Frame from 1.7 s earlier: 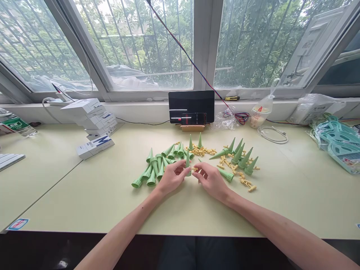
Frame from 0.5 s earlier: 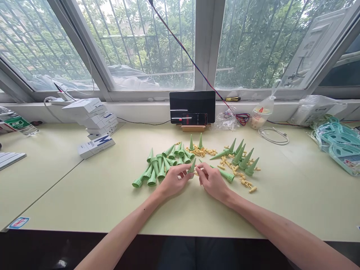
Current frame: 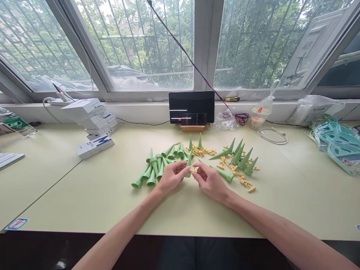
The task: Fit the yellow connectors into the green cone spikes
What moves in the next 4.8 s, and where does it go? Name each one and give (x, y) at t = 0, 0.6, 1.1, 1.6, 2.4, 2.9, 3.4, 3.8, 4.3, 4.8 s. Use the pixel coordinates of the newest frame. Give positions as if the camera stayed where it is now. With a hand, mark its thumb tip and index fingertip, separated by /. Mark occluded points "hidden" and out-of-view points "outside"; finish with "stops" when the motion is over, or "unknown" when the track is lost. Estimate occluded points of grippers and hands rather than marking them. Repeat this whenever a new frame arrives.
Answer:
right hand: (194, 173)/(192, 169) (195, 172)/(193, 173) (192, 174)/(193, 174) (194, 172)/(195, 177) (194, 172)/(198, 181) (195, 172)/(195, 175) (197, 172)/(197, 177) (197, 171)/(198, 179) (194, 173)/(193, 173) (192, 175)/(192, 174)

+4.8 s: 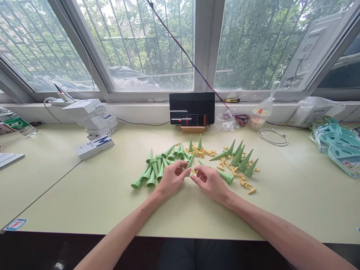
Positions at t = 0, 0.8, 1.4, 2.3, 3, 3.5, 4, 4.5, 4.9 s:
right hand: (192, 176)/(192, 175) (197, 172)/(201, 182) (194, 175)/(192, 169) (196, 174)/(196, 176) (196, 172)/(199, 182) (194, 174)/(193, 173) (194, 175)/(194, 172) (194, 175)/(193, 175) (195, 173)/(199, 182)

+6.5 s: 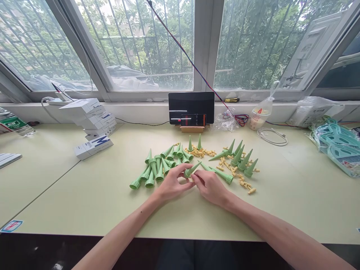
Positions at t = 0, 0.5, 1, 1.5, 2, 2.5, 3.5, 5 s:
green cone spike: (191, 170) (191, 170) (192, 170) (192, 168) (190, 163) (191, 164) (190, 167) (190, 177)
left hand: (194, 181)/(196, 169) (194, 182)/(196, 168) (192, 180)/(195, 167) (192, 175)/(195, 167) (191, 170)/(190, 166) (191, 170)/(191, 166) (192, 175)/(191, 168) (190, 172)/(191, 167)
right hand: (194, 176)/(198, 185) (194, 175)/(200, 184) (195, 173)/(199, 183) (196, 169)/(196, 178) (194, 173)/(193, 167) (195, 172)/(194, 171) (195, 171)/(197, 181) (197, 171)/(201, 182)

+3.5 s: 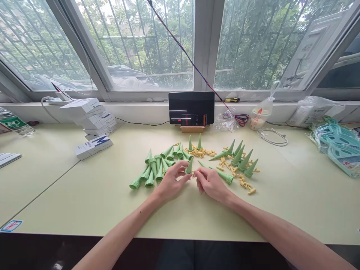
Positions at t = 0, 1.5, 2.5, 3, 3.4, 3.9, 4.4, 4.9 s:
green cone spike: (190, 167) (190, 177) (188, 169) (190, 166) stops
left hand: (192, 175)/(191, 168) (190, 172)/(191, 167) (187, 163)/(185, 177) (190, 167)/(189, 174) (189, 168)/(188, 175) (190, 172)/(190, 173) (190, 172)/(192, 167) (188, 163)/(187, 172)
right hand: (195, 171)/(197, 181) (197, 171)/(201, 182) (197, 171)/(194, 174) (197, 170)/(194, 166) (196, 171)/(194, 171) (197, 171)/(198, 179) stops

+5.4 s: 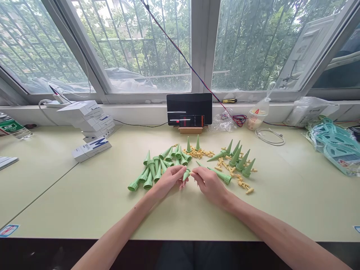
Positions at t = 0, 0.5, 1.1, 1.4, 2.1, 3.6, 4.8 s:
left hand: (187, 167)/(188, 178) (189, 172)/(191, 172) (190, 173)/(191, 167) (189, 169)/(190, 164) (185, 167)/(183, 178) (191, 176)/(182, 182) (190, 170)/(188, 172)

